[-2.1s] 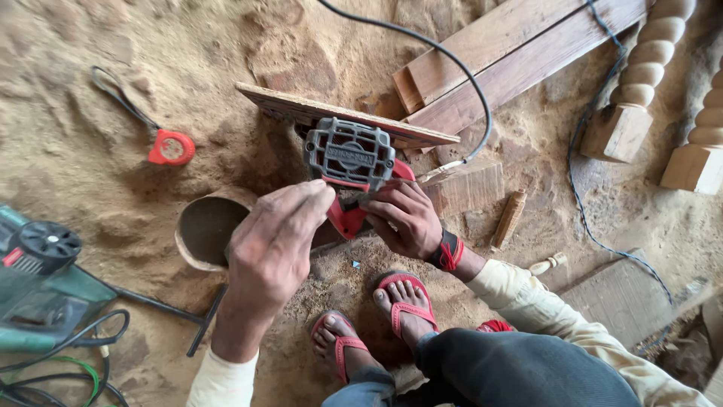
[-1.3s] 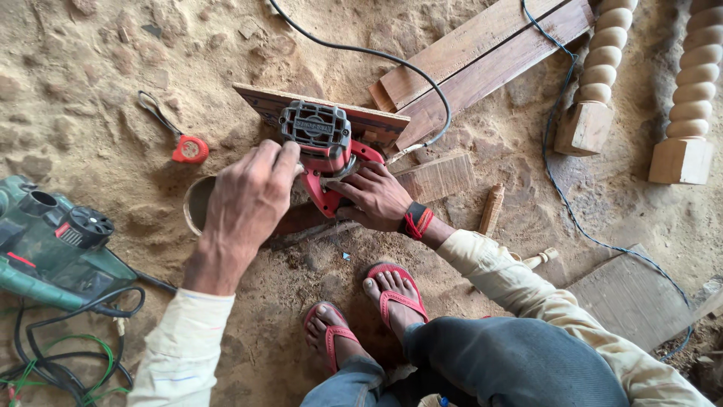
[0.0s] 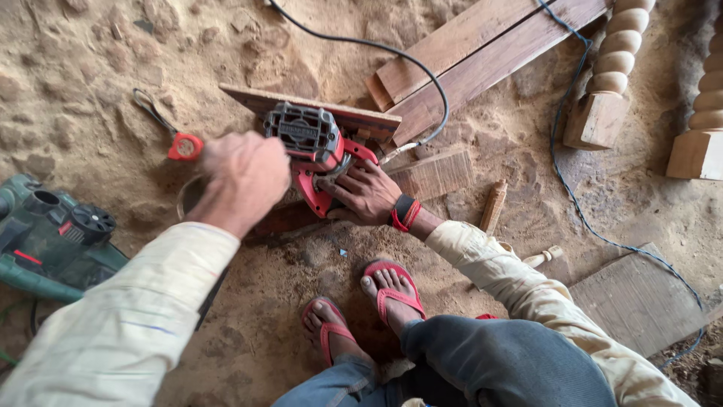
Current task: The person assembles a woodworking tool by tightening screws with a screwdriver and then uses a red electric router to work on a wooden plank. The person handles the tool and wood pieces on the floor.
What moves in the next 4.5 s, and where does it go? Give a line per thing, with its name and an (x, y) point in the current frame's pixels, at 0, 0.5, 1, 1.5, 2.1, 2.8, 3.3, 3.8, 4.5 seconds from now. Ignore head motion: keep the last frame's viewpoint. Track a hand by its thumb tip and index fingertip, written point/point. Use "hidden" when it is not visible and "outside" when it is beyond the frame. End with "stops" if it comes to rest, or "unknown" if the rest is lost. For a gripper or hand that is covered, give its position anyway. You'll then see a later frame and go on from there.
red and grey electric router with wooden base plate: (307, 142) (314, 139) (312, 138) (315, 143) (320, 143) (319, 139) (323, 149) (317, 140) (315, 132)
left hand: (272, 167)/(259, 181) (295, 164)/(294, 158) (286, 176)/(264, 173) (291, 184)/(277, 187) (336, 165)/(301, 99) (327, 131)/(289, 57) (348, 175)/(322, 92) (327, 136)/(280, 73) (306, 116)/(270, 73)
right hand: (333, 214)/(321, 179) (352, 165)/(347, 140) (339, 110)/(343, 78) (336, 111)/(342, 107) (295, 201)/(299, 157) (275, 215)/(284, 173) (268, 222)/(268, 192) (264, 218)/(265, 191) (286, 186)/(287, 157)

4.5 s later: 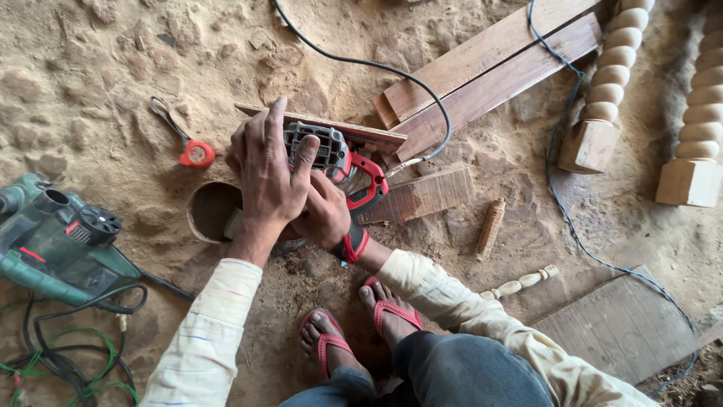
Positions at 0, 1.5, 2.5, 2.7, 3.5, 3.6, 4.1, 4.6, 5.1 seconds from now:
green-handled screwdriver: hidden (276, 187) (278, 181) (281, 180) (274, 177) (274, 177) (270, 176) (272, 169) (281, 176)
red and grey electric router with wooden base plate: (320, 155) (310, 168) (307, 165) (301, 159) (301, 157) (301, 155) (302, 161) (302, 154) (304, 159)
left hand: (312, 143)/(278, 100) (295, 190)/(269, 174) (282, 182)/(258, 179) (294, 182)/(264, 177) (278, 165)/(247, 174) (281, 166)/(246, 176) (272, 187)/(263, 158) (284, 173)/(255, 174) (283, 186)/(275, 165)
right hand: (290, 207)/(292, 180) (290, 194)/(283, 171) (290, 191)/(277, 167) (287, 190)/(274, 162) (285, 184)/(276, 155) (286, 183)/(277, 155) (284, 191)/(276, 166) (281, 187)/(276, 160) (288, 190)/(281, 162)

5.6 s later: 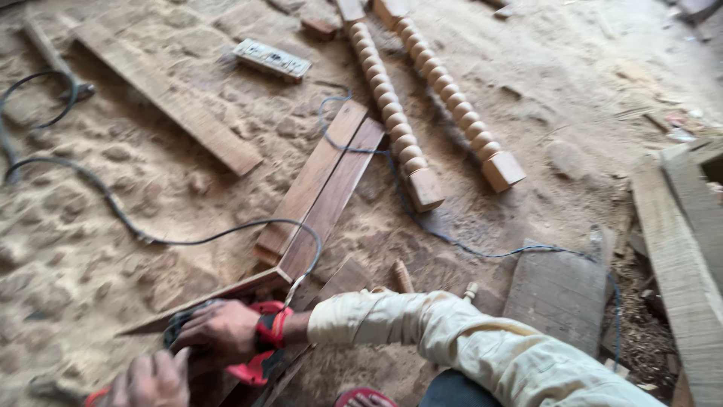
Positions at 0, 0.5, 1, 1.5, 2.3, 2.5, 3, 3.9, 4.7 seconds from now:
red and grey electric router with wooden base plate: (203, 331) (209, 323) stops
left hand: (185, 344)/(164, 348) (190, 356)/(170, 350) (196, 343)/(160, 350) (205, 353)/(177, 350) (202, 339)/(171, 353) (202, 352)/(181, 339) (197, 339)/(167, 344) (199, 354)/(180, 342) (199, 354)/(176, 346)
right hand: (196, 373)/(177, 351) (201, 364)/(186, 347) (203, 358)/(190, 338) (206, 358)/(186, 338) (206, 356)/(188, 337) (210, 357)/(195, 337) (208, 357)/(187, 339) (207, 354)/(194, 337) (206, 357)/(185, 341)

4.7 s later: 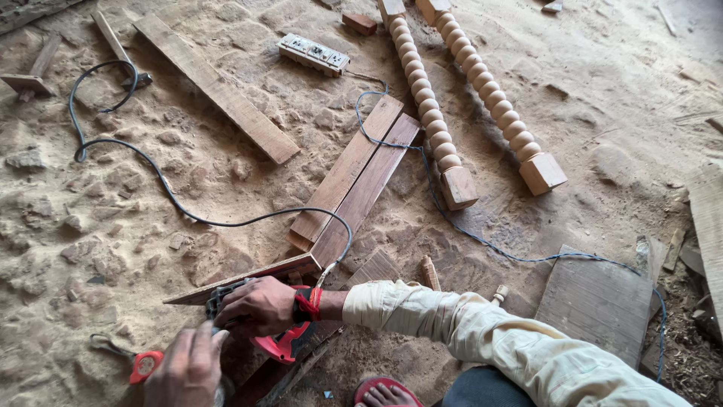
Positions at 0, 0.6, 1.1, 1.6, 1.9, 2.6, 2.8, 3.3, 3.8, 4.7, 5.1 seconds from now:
red and grey electric router with wooden base plate: (241, 306) (240, 301) (230, 305) (223, 306) stops
left hand: (227, 337)/(207, 328) (220, 326)/(206, 319) (232, 311)/(198, 331) (230, 327)/(197, 329) (224, 330)/(198, 333) (235, 323)/(200, 333) (232, 335)/(213, 327) (233, 324)/(201, 337) (239, 324)/(203, 332) (239, 329)/(209, 331) (237, 326)/(203, 342)
right hand: (234, 340)/(215, 323) (243, 326)/(224, 310) (230, 337)/(214, 316) (231, 337)/(215, 318) (233, 341)/(215, 321) (233, 342)/(217, 325) (233, 335)/(220, 319) (234, 338)/(218, 321) (234, 341)/(216, 323) (239, 340)/(222, 320) (240, 343)/(222, 323)

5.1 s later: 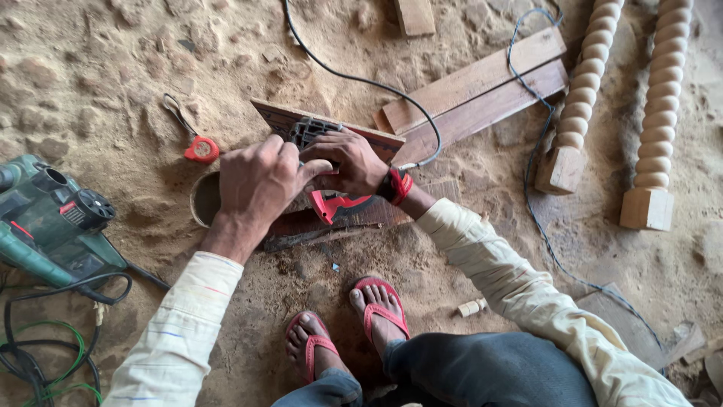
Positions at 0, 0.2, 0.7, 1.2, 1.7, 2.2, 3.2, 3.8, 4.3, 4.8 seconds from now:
left hand: (322, 169)/(286, 164) (325, 168)/(301, 152) (318, 172)/(311, 145) (326, 171)/(315, 145) (319, 171)/(312, 147) (316, 165)/(307, 145) (325, 169)/(291, 158) (326, 165)/(291, 159) (334, 163)/(294, 166) (333, 169)/(295, 168)

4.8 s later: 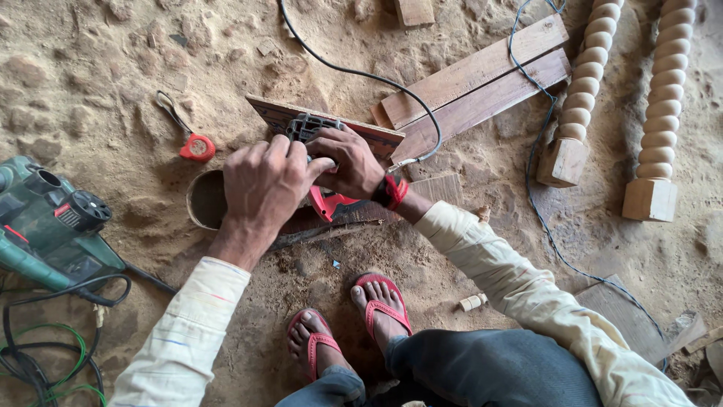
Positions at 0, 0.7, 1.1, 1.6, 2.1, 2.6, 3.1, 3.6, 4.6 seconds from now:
green-handled screwdriver: (308, 161) (307, 160) (306, 160) (304, 158) hidden hidden hidden hidden (288, 159)
left hand: (329, 165)/(290, 164) (315, 170)/(302, 147) (325, 172)/(296, 158) (322, 163)/(292, 153) (316, 172)/(303, 146) (320, 177)/(305, 147) (308, 167)/(299, 149) (314, 162)/(306, 136) (296, 168)/(286, 140)
right hand: (313, 177)/(310, 154) (314, 177)/(310, 157) (308, 175)/(306, 148) (312, 178)/(305, 152) (310, 176)/(303, 153) (312, 174)/(307, 157) (316, 177)/(306, 152) (321, 164)/(311, 145) (334, 156)/(329, 144)

